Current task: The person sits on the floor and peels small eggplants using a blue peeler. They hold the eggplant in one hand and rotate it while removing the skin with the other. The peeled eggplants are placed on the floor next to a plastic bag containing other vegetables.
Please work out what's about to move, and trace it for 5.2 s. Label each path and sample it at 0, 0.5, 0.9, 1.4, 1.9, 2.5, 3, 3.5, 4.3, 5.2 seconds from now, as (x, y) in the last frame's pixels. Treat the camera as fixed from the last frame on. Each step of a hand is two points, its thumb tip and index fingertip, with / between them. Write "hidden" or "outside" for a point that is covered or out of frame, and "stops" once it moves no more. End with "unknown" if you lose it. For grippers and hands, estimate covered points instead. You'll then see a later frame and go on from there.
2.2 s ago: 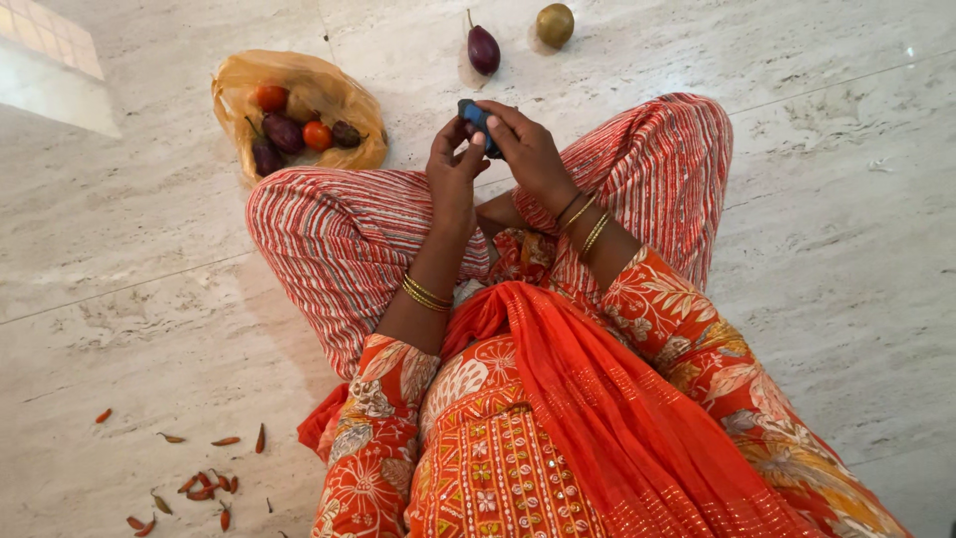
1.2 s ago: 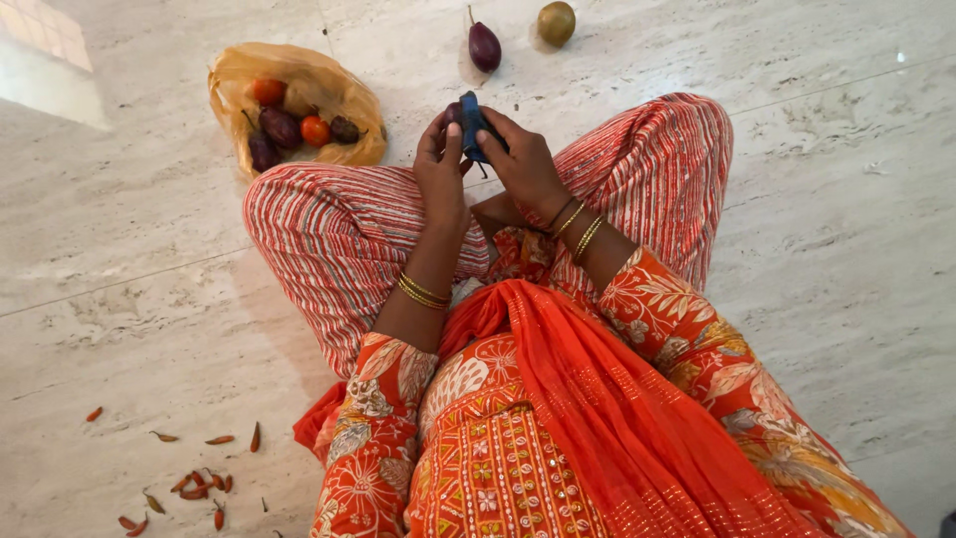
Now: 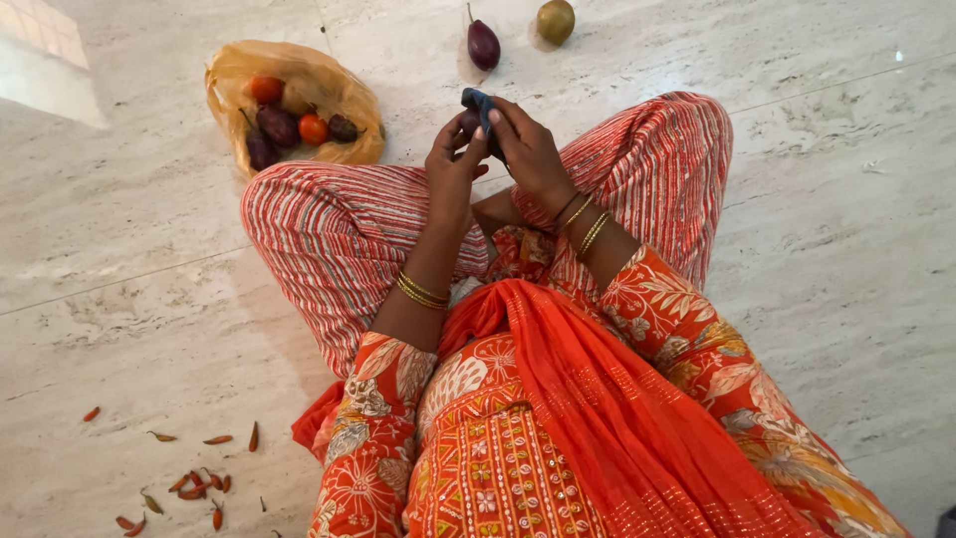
small blue cloth (peeler): (482, 115) (463, 129) (487, 122) (465, 140) (479, 119) (456, 94) (456, 28) (461, 28) (501, 6) (451, 107)
small dark purple eggplant: (471, 126) (445, 127) (477, 130) (441, 128) (466, 126) hidden hidden hidden (465, 70) (450, 80)
left hand: (480, 132)/(469, 116) (448, 126)/(434, 111) (480, 133)/(468, 112) (444, 131)/(427, 113) (420, 104)/(414, 81) (282, 98)/(277, 90) (300, 96)/(286, 108) (308, 104)/(286, 99) (309, 105)/(293, 98) (335, 134)/(315, 112)
right hand: (494, 116)/(484, 103) (475, 133)/(470, 111) (498, 115)/(484, 107) (476, 140)/(467, 116) (466, 137)/(475, 100) (457, 117)/(452, 71) (462, 57)/(457, 10) (468, 51)/(462, 11) (498, 15)/outside (463, 114)/(441, 98)

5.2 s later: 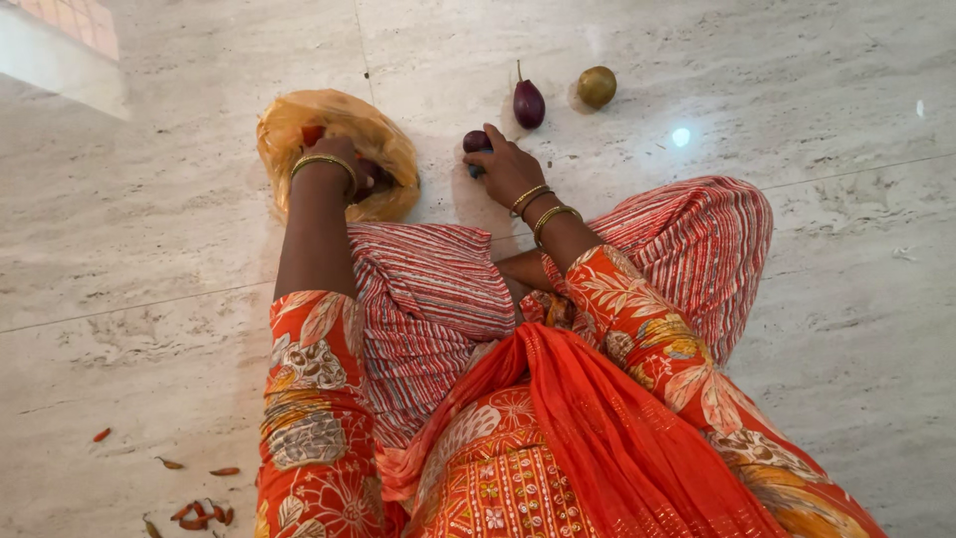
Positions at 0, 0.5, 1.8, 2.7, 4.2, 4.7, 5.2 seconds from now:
small blue cloth (peeler): (475, 167) (479, 137) (550, 205) (507, 175) (482, 169) (500, 173) (519, 165)
small dark purple eggplant: (476, 143) (487, 108) (491, 127) stops
plump purple eggplant: hidden hidden (525, 211) (504, 204) (479, 188) (481, 174) (515, 184)
left hand: (364, 184)/(347, 162) (379, 193)/(356, 172) (529, 197)/(521, 178) (496, 177)/(498, 170) (475, 172)/(470, 165) (482, 172)/(458, 166) (513, 182)/(503, 171)
right hand: (486, 175)/(467, 158) (490, 148)/(475, 119) (582, 168)/(535, 164) (515, 186)/(508, 159) (495, 184)/(485, 159) (506, 176)/(498, 149) (534, 161)/(518, 154)

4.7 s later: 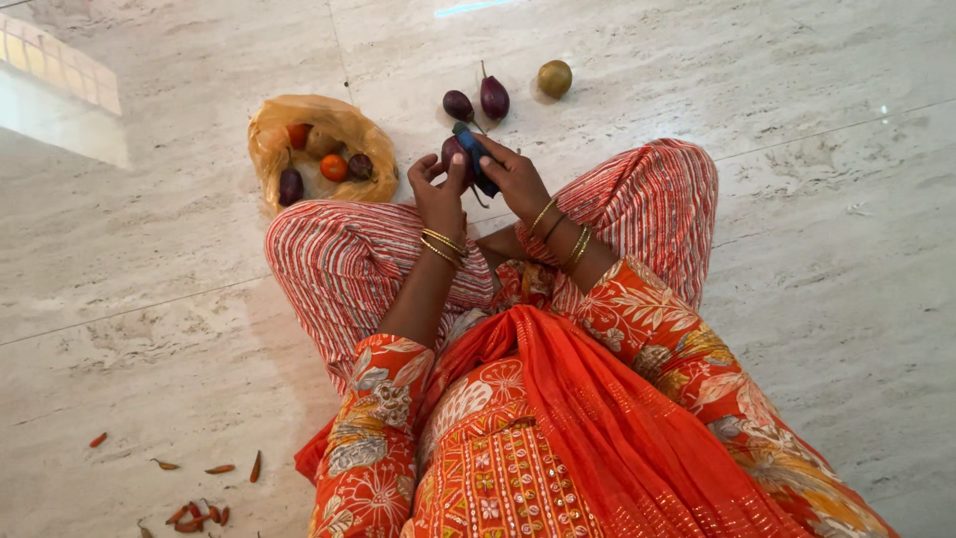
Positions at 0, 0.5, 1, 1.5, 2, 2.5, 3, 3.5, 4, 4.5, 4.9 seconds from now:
plump purple eggplant: (457, 158) (489, 165) (463, 170) (452, 157) (477, 171) (474, 178) (459, 170) (483, 170) (474, 171) (454, 160) (476, 165)
left hand: (458, 157)/(436, 155) (487, 162)/(479, 156) (457, 158)/(451, 148) (450, 160)/(439, 146) (478, 169)/(467, 155) (469, 163)/(466, 155) (461, 166)/(448, 157) (478, 165)/(464, 152) (469, 165)/(466, 153) (458, 162)/(447, 149) (473, 166)/(466, 153)
right hand: (480, 157)/(472, 133) (505, 141)/(491, 138) (477, 164)/(476, 136) (479, 162)/(475, 142) (491, 150)/(481, 135) (484, 154)/(475, 131) (479, 170)/(474, 145) (503, 143)/(484, 146) (487, 156)/(479, 137) (479, 167)/(477, 139) (497, 148)/(483, 145)

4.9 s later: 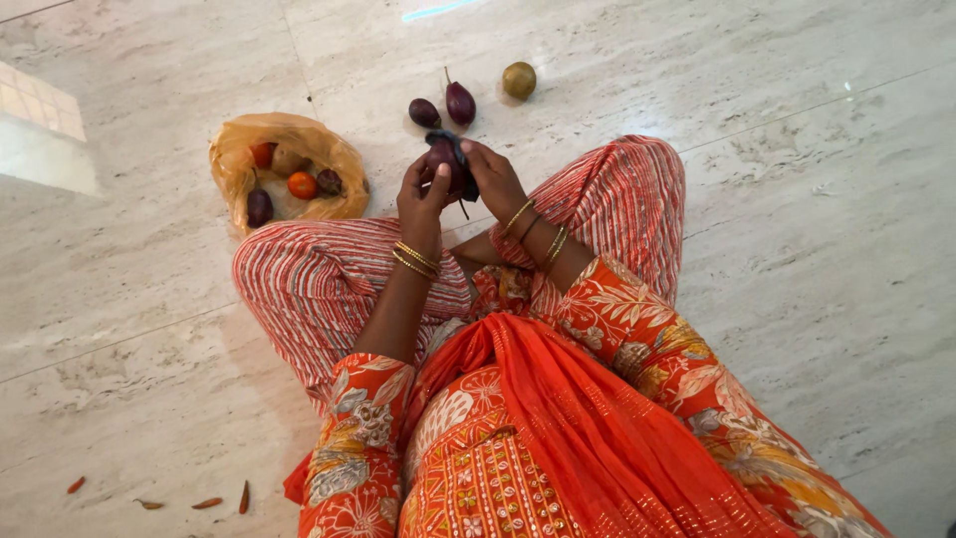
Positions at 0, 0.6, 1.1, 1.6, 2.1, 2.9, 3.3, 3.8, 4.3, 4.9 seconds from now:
small blue cloth (peeler): (456, 155) (437, 150) (432, 161) (437, 151) (415, 155) (420, 159) (447, 145) (436, 153) (442, 148) (444, 157)
plump purple eggplant: (445, 164) (428, 164) (413, 162) (446, 182) (419, 180) (411, 172) (446, 168) (435, 170) (437, 170) (435, 179)
left hand: (441, 166)/(434, 153) (433, 163)/(425, 155) (410, 164)/(402, 157) (434, 163)/(444, 164) (415, 161)/(417, 155) (398, 157)/(396, 143) (429, 158)/(439, 150) (427, 158)/(431, 144) (422, 162)/(430, 150) (422, 160)/(429, 155)
right hand: (465, 147)/(451, 144) (445, 169)/(442, 136) (442, 175)/(439, 146) (455, 153)/(439, 139) (431, 179)/(420, 145) (436, 176)/(427, 145) (458, 149)/(447, 127) (449, 166)/(440, 138) (454, 155)/(446, 136) (454, 155)/(447, 138)

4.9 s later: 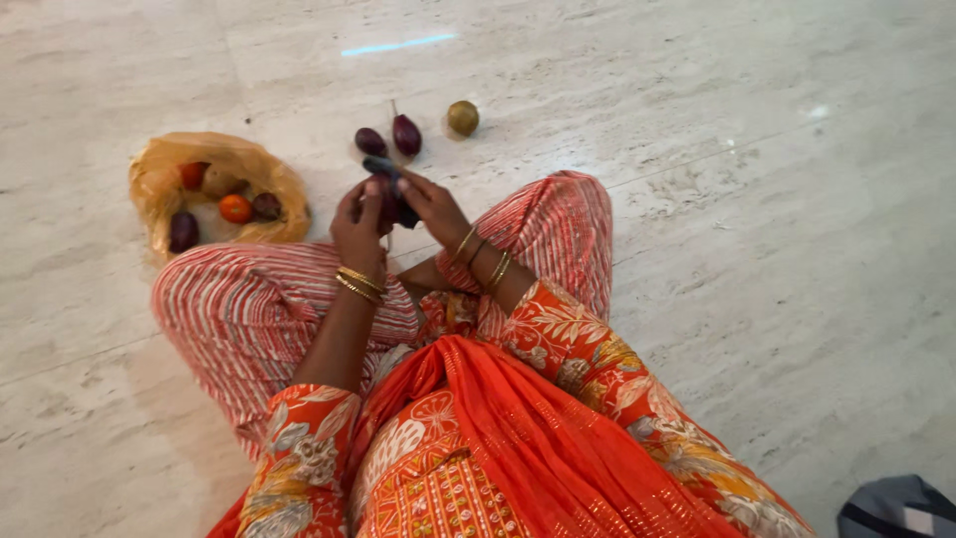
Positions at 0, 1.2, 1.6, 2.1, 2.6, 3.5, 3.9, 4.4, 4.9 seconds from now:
small blue cloth (peeler): (391, 182) (366, 180) (388, 162) (389, 176) (377, 183) (389, 182) (377, 187) (389, 179) (395, 177)
plump purple eggplant: (382, 203) (356, 192) (392, 188) (381, 192) (366, 194) (378, 193) (359, 190) (382, 196) (399, 198)
left hand: (370, 184)/(376, 180) (364, 182)/(350, 181) (387, 186)/(378, 179) (385, 187)/(373, 180) (375, 184)/(363, 179) (376, 187)/(362, 185) (365, 185)/(348, 181) (387, 189)/(373, 181) (400, 190)/(403, 182)
right hand: (403, 181)/(394, 164) (385, 202)/(372, 170) (412, 168)/(392, 156) (405, 188)/(393, 165) (393, 202)/(382, 172) (395, 196)/(390, 167) (391, 203)/(386, 172) (401, 188)/(394, 169) (409, 180)/(397, 166)

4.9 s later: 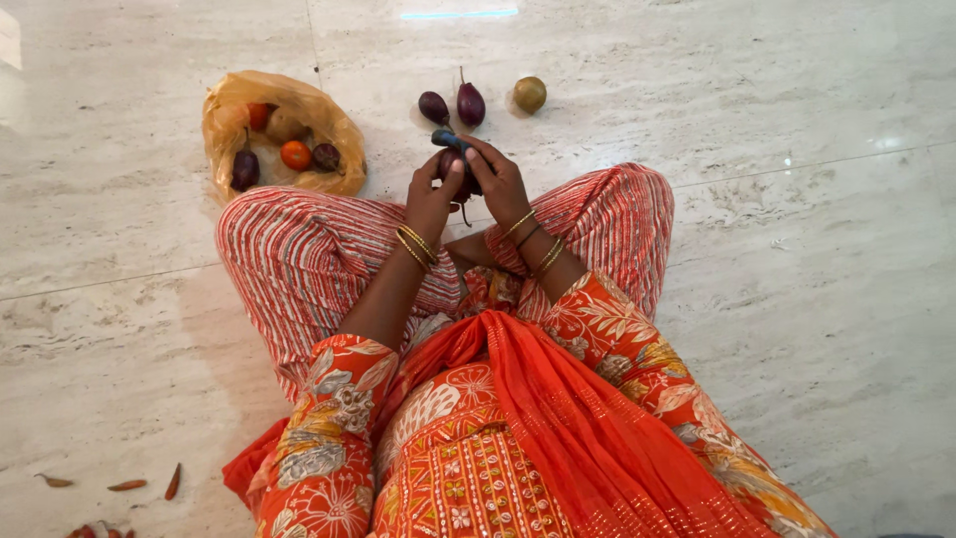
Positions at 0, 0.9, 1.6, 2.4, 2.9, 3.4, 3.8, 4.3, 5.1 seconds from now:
small blue cloth (peeler): (454, 149) (495, 135) (500, 134) (498, 136) (493, 137) (490, 139) (469, 141) (458, 143) (454, 145)
plump purple eggplant: (454, 170) (479, 135) (484, 138) (481, 141) (477, 142) (474, 142) (451, 150) (451, 171) (449, 174)
left hand: (457, 163)/(459, 156) (469, 182)/(464, 177) (481, 216)/(442, 235) (489, 215)/(468, 236) (490, 215)/(459, 238) (453, 146)/(448, 147) (442, 144)/(443, 138) (433, 142)/(445, 151) (432, 143)/(443, 140)
right hand: (468, 154)/(458, 139) (492, 134)/(497, 114) (492, 142)/(498, 118) (491, 143)/(494, 119) (485, 143)/(490, 120) (478, 146)/(487, 119) (463, 157)/(473, 125) (459, 154)/(459, 134) (467, 158)/(460, 129)

